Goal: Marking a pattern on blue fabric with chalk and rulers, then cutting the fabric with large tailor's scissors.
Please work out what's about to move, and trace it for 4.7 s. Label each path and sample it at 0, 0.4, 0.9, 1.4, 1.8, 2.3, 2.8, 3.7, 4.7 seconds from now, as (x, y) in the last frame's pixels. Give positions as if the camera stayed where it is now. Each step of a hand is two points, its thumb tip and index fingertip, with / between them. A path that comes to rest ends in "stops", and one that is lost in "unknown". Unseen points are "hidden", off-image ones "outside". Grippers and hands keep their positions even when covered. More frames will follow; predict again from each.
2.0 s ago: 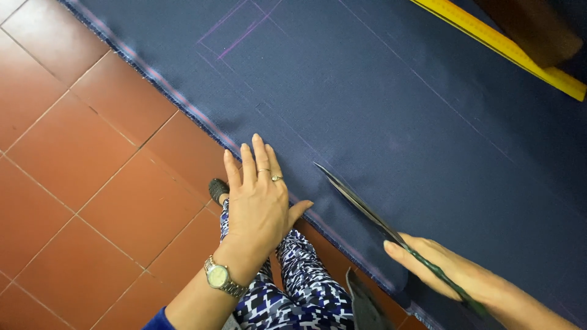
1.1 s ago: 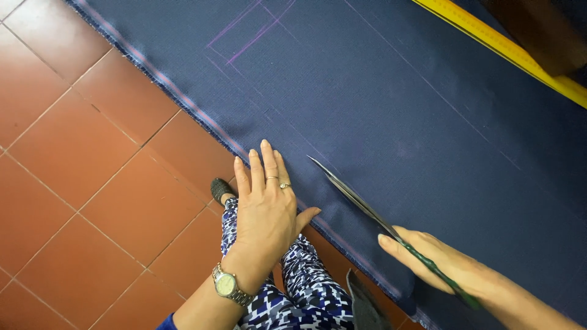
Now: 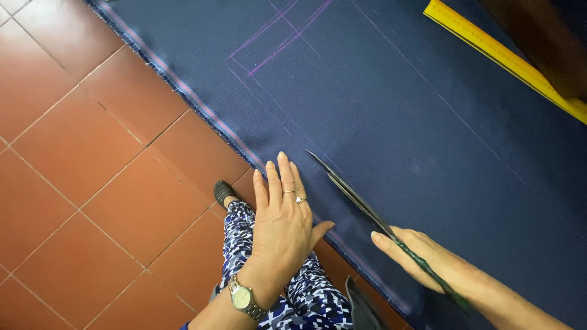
large green-handled tailor's scissors: (386, 230) (388, 230) (370, 210) (368, 211) (368, 210) (357, 197) (356, 195) (342, 179) (322, 158)
left hand: (333, 224)/(293, 164) (333, 225)/(292, 164) (333, 224)/(292, 162) (333, 223)/(292, 161) (295, 174)/(265, 127) (279, 167)/(239, 107) (278, 166)/(238, 106) stops
right hand: (370, 233)/(397, 249) (374, 236)/(401, 253) (354, 212)/(378, 233) (353, 215)/(378, 237) (354, 216)/(377, 235) (343, 202)/(369, 222) (343, 201)/(371, 216) (327, 184)/(356, 197) (306, 162)/(331, 179)

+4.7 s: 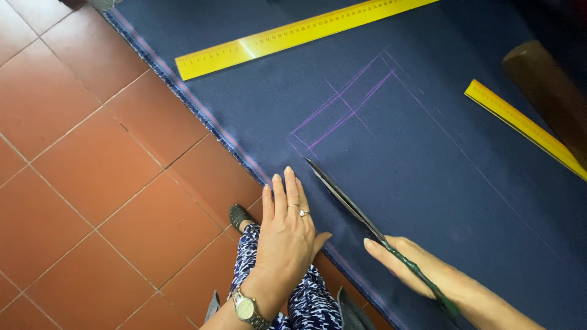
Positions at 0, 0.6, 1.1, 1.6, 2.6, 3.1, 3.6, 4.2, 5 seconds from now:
large green-handled tailor's scissors: (379, 237) (361, 218) (358, 215) (435, 260) outside outside outside outside outside
pink tailor's chalk: hidden hidden hidden (441, 276) outside outside outside outside outside
blue fabric selvage strip: hidden hidden hidden (412, 329) (412, 329) (412, 329) (412, 329) outside outside
left hand: (331, 236)/(299, 180) (331, 235)/(298, 178) (332, 236)/(298, 179) (325, 243)/(298, 183) (316, 231)/(288, 173) (313, 225)/(287, 169) (314, 225)/(288, 170) (322, 227)/(292, 169) outside
right hand: (364, 240)/(388, 258) (347, 222)/(372, 239) (344, 221)/(372, 236) (425, 278)/(444, 289) outside outside outside outside outside

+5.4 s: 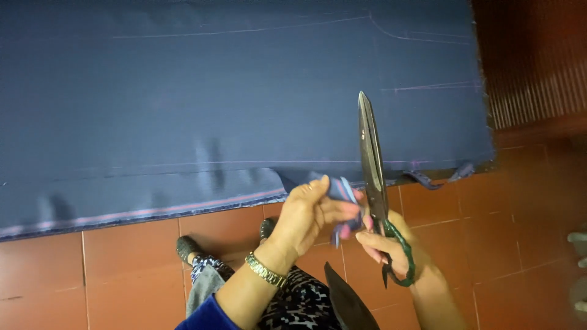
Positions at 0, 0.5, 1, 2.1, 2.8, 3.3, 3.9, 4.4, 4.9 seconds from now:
large green-handled tailor's scissors: (377, 197) (423, 161) (413, 155) (88, 132) outside outside outside outside outside
pink tailor's chalk: (368, 222) hidden hidden (91, 142) outside outside outside outside outside
blue fabric selvage strip: (336, 195) (348, 179) (341, 177) (225, 136) (225, 136) (225, 136) (225, 136) hidden hidden
left hand: (329, 175)/(334, 192) (325, 171)/(331, 186) (315, 167)/(322, 183) outside outside outside outside outside outside
right hand: (357, 233)/(366, 227) (410, 188)/(426, 173) (411, 180)/(418, 166) (87, 154)/(107, 154) outside/(9, 157) outside outside outside outside

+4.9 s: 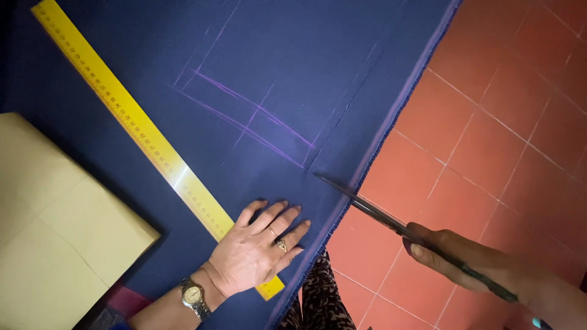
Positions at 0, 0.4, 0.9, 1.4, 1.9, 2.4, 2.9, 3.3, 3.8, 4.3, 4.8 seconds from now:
large green-handled tailor's scissors: (401, 230) (403, 230) (402, 230) (385, 218) (384, 217) (384, 217) (384, 218) (371, 217) (370, 214) (373, 214) (356, 202)
right hand: (410, 245)/(415, 261) (405, 240)/(430, 258) (406, 245)/(431, 260) (390, 243)/(405, 251) (385, 231)/(410, 244) (385, 230)/(412, 244) (384, 231)/(413, 244) (374, 233)/(395, 248) (369, 228)/(393, 243) (370, 228)/(399, 239) (357, 214)/(386, 222)

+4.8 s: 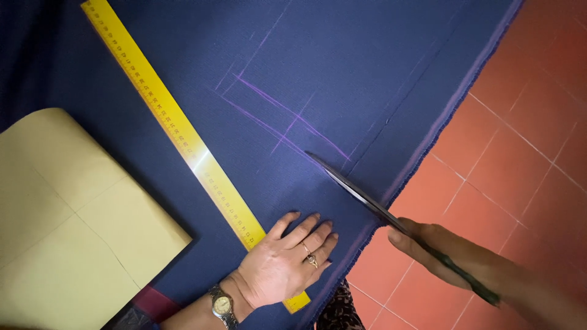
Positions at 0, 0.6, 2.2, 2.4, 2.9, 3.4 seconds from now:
large green-handled tailor's scissors: (389, 220) (386, 215) (362, 197) (361, 195) (356, 183) (356, 182)
left hand: (329, 262)/(337, 239) (328, 261)/(336, 239) (265, 194)/(260, 174) stops
right hand: (389, 232)/(420, 244) (380, 225)/(410, 244) (364, 213)/(365, 230) (362, 209)/(378, 230) (396, 174)/(365, 187) (352, 196)/(378, 210)

